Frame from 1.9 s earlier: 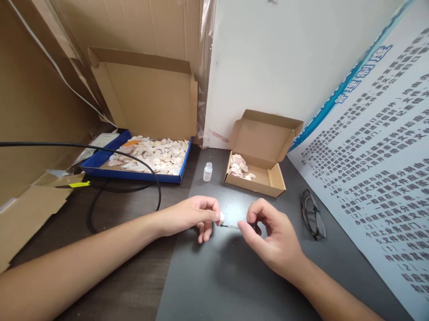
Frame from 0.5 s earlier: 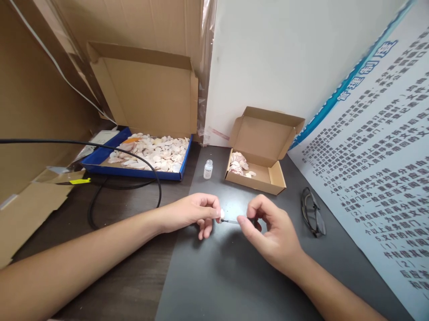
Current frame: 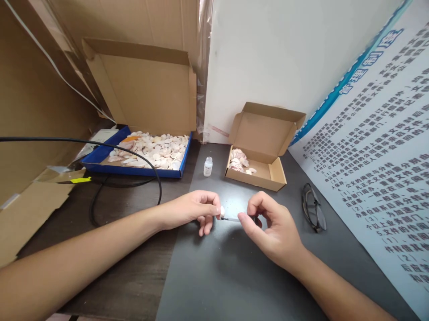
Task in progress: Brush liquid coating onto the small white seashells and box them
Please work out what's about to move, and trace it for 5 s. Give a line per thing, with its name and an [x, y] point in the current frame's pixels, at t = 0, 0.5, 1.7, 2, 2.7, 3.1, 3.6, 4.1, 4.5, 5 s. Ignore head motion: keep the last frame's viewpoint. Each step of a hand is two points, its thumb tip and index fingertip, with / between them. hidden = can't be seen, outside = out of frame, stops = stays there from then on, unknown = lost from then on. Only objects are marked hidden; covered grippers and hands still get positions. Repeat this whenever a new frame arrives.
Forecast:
left hand: [226, 213]/[217, 215] [227, 213]/[218, 215] [228, 213]/[218, 216] [227, 213]/[218, 216] [226, 214]/[218, 215] [227, 214]/[218, 216] [228, 213]/[218, 215] [224, 206]/[216, 210] stops
right hand: [237, 216]/[252, 220] [239, 215]/[253, 219] [238, 215]/[253, 219] [237, 216]/[252, 220] [239, 216]/[252, 221] [241, 212]/[255, 219] [237, 217]/[252, 222] [238, 222]/[245, 214] [237, 220]/[241, 211] [235, 221]/[240, 212]

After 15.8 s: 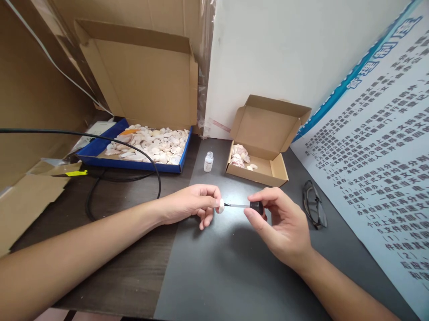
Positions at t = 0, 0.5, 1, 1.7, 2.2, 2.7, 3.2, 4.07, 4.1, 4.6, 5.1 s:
right hand: [245, 209]/[247, 203] [244, 204]/[249, 201] [244, 205]/[247, 201] [246, 202]/[250, 199] [246, 202]/[250, 198] [246, 203]/[249, 200] [246, 205]/[250, 202] [248, 201]/[251, 198] [247, 201]/[250, 198] [247, 202]/[251, 200] [244, 204]/[249, 203]

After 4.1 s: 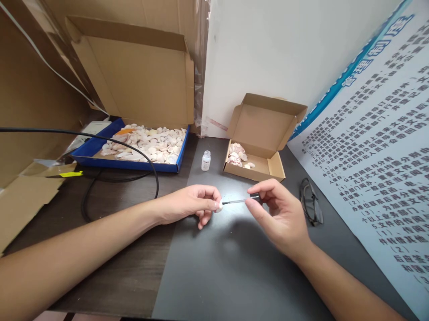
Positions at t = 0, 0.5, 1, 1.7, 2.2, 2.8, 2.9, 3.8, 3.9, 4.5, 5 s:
black bottle cap with applicator brush: [245, 200] [243, 203] [239, 205] [240, 204] [240, 201] [244, 196] [240, 200] [241, 204] [239, 207] [244, 202] [245, 202]

